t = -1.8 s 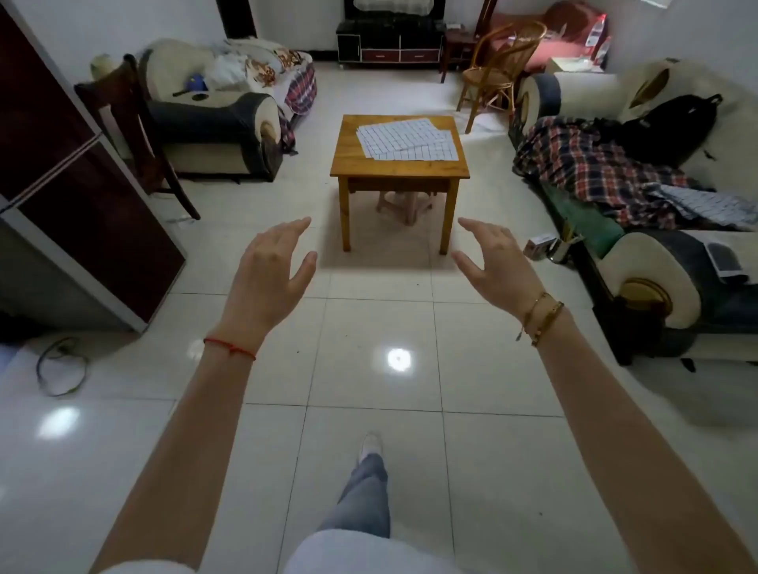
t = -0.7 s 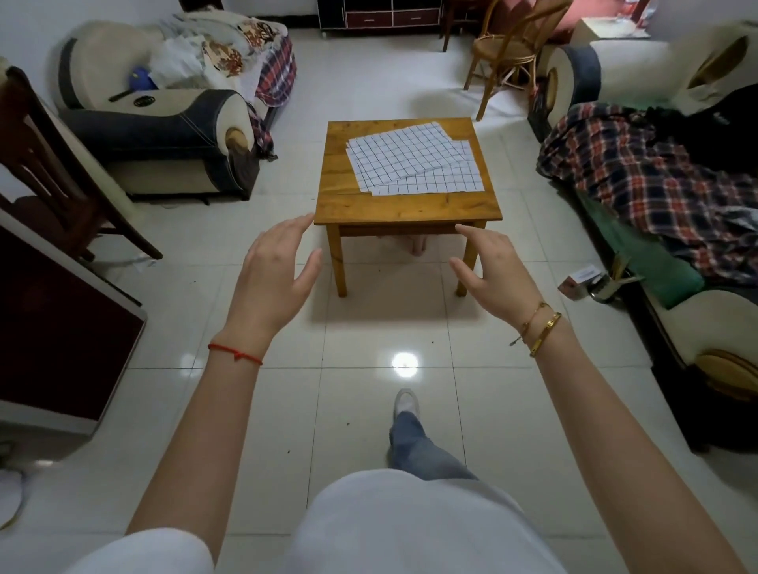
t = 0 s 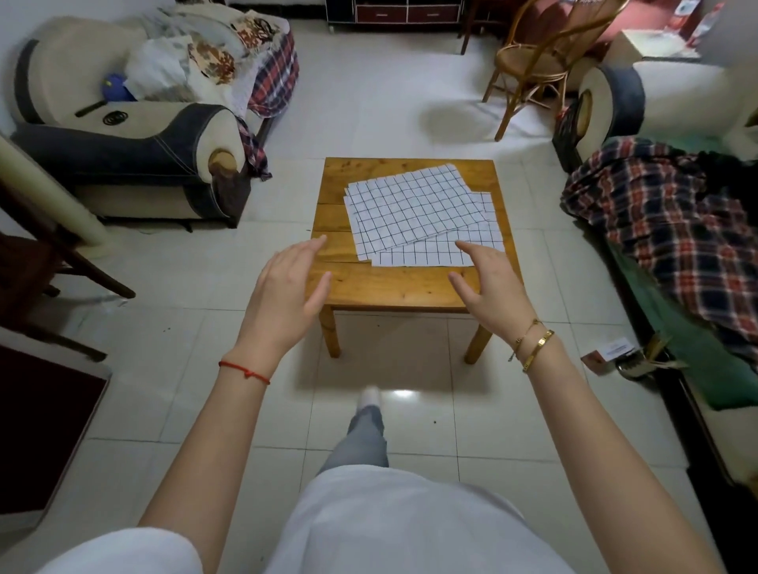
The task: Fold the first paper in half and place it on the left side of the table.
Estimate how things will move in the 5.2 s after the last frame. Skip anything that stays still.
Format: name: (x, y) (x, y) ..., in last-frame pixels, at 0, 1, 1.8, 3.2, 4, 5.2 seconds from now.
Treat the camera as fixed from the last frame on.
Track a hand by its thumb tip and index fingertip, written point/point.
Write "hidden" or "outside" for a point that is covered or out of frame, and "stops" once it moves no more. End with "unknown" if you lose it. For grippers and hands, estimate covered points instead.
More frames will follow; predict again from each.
white grid-patterned sheet: (415, 206) (415, 206) (415, 206) (416, 195) (411, 162) (414, 138)
left hand: (328, 272)/(321, 236) (346, 162)/(349, 151) (350, 198)/(354, 191) (350, 205)/(350, 204) (363, 115)/(362, 114) (354, 54)/(354, 65)
right hand: (451, 271)/(459, 239) (399, 169)/(403, 164) (366, 241)/(377, 232) (398, 187)/(397, 191) (463, 131)/(459, 126) (471, 69)/(474, 82)

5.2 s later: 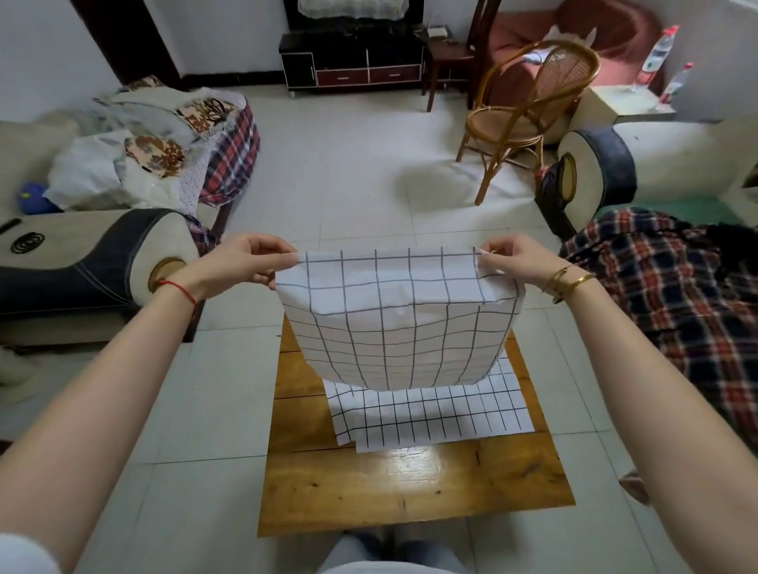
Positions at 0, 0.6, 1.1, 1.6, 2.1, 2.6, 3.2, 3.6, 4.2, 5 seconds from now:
white grid-patterned sheet: (398, 322) (392, 345) (394, 332) (390, 327) (393, 348) (391, 350) (391, 354) (392, 357) stops
left hand: (297, 258)/(300, 263) (320, 252)/(319, 256) (334, 265)/(338, 264) (333, 322)/(338, 321) (339, 369)/(343, 369) (340, 361)/(349, 355) (358, 331)/(359, 314) (356, 335)/(357, 318) (358, 340)/(358, 319) (380, 328)/(385, 313)
right hand: (475, 256)/(480, 271) (460, 266)/(455, 256) (459, 268)/(458, 269) (461, 316)/(454, 314) (455, 372)/(447, 369) (432, 362)/(426, 353) (376, 334)/(377, 317) (400, 335)/(404, 319) (428, 323)/(434, 316) (405, 320)/(406, 321)

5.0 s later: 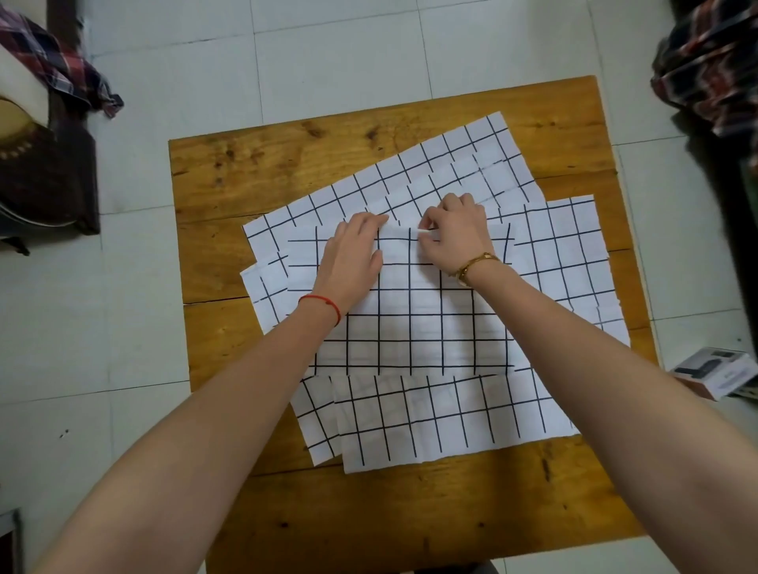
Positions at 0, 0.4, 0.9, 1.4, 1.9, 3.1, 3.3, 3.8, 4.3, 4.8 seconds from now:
white grid-patterned sheet: (403, 301) (403, 307) (401, 290) (405, 330) (444, 326) (404, 370) (402, 369) (402, 362) (401, 357) (401, 353)
left hand: (374, 248)/(383, 215) (397, 242)/(386, 241) (385, 227)/(360, 233) (357, 303)/(360, 241) (368, 310)/(366, 309) (349, 353)/(339, 312) (358, 353)/(354, 307) (357, 351)/(350, 302) stops
right hand: (425, 228)/(426, 226) (426, 240)/(429, 239) (476, 226)/(481, 229) (482, 277)/(484, 269) (478, 266)/(488, 269) (445, 331)/(452, 288) (428, 334)/(423, 306) (445, 285)/(445, 282) (413, 302)/(400, 277) (422, 312)/(424, 277)

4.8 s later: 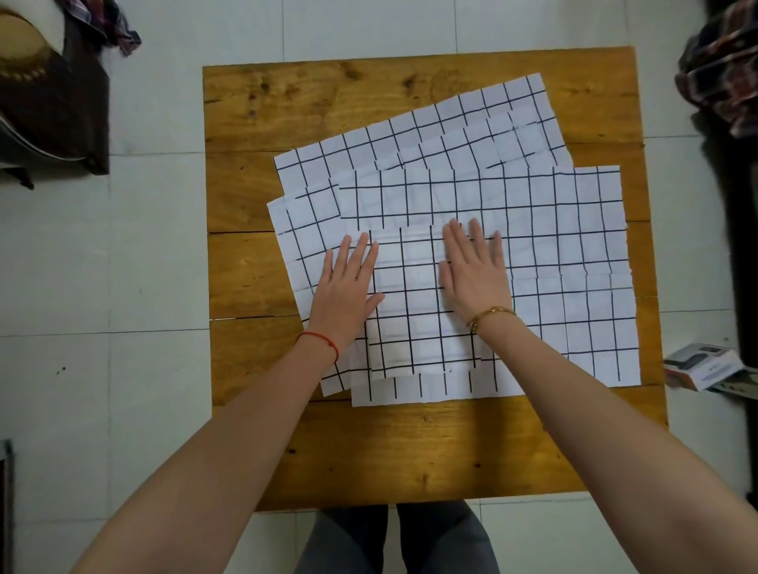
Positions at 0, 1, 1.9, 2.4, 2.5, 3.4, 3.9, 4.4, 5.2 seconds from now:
white grid-patterned sheet: (419, 301) (417, 301) (417, 298) (418, 297) (418, 298) (418, 344) stops
left hand: (378, 293)/(369, 246) (371, 380)/(367, 332) (365, 339)/(371, 310) (363, 335)/(372, 305) (364, 333)/(374, 298) (337, 338)/(357, 327) (385, 355)/(378, 314) (380, 358)/(377, 312) (378, 388)/(380, 354)
right hand: (444, 262)/(449, 229) (405, 282)/(397, 246) (426, 242)/(418, 215) (450, 236)/(438, 221) (448, 233)/(441, 222) (460, 379)/(445, 363) (414, 356)/(406, 317) (434, 342)/(432, 303) (413, 402)/(405, 361)

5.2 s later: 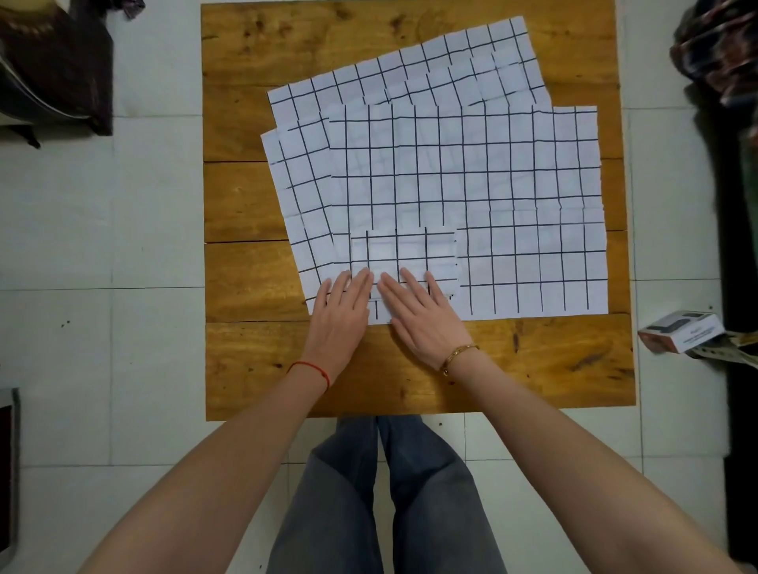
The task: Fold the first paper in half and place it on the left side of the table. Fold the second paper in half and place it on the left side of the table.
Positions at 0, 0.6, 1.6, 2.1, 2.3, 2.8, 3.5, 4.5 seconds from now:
white grid-patterned sheet: (404, 264) (405, 264) (402, 266) (373, 257) (355, 266) (266, 314) (248, 357) (234, 371)
left hand: (360, 308)/(363, 276) (371, 317)/(361, 277) (360, 277)/(354, 276) (352, 261)/(352, 251) (325, 263)/(320, 244) (234, 303)/(231, 283) (203, 374)/(196, 334) (210, 339)/(216, 312)
right hand: (393, 318)/(386, 282) (450, 324)/(452, 290) (429, 242)/(430, 241) (413, 254)/(414, 250) (396, 259)/(395, 271) (305, 329)/(315, 338) (277, 368)/(282, 373) (299, 344)/(311, 342)

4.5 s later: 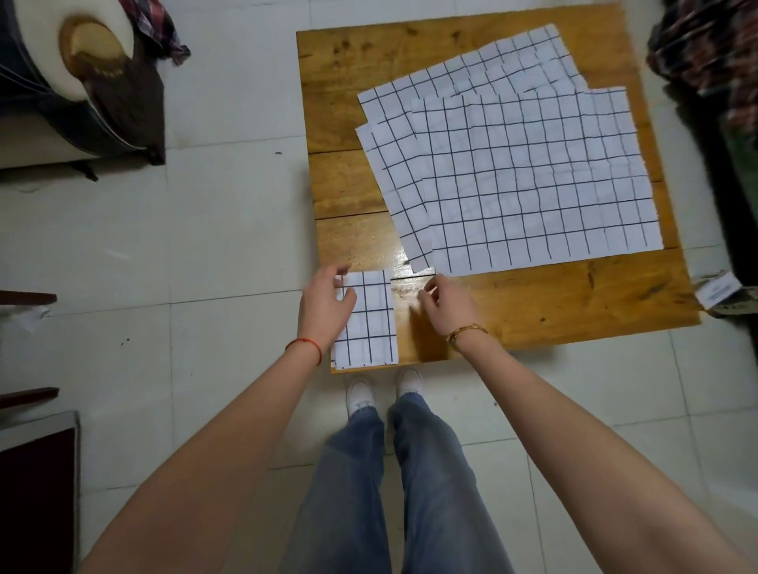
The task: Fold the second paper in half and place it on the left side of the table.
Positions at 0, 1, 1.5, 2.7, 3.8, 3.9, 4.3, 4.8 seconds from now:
white grid-patterned sheet: (534, 179) (534, 179) (534, 179) (559, 157) outside outside outside outside
left hand: (349, 287)/(349, 266) (442, 235)/(433, 220) (423, 236)/(437, 218) (537, 169)/(520, 170) outside outside outside outside
right hand: (421, 288)/(426, 288) (520, 183)/(521, 180) (469, 259)/(474, 242) (551, 189)/(555, 164) outside outside outside outside

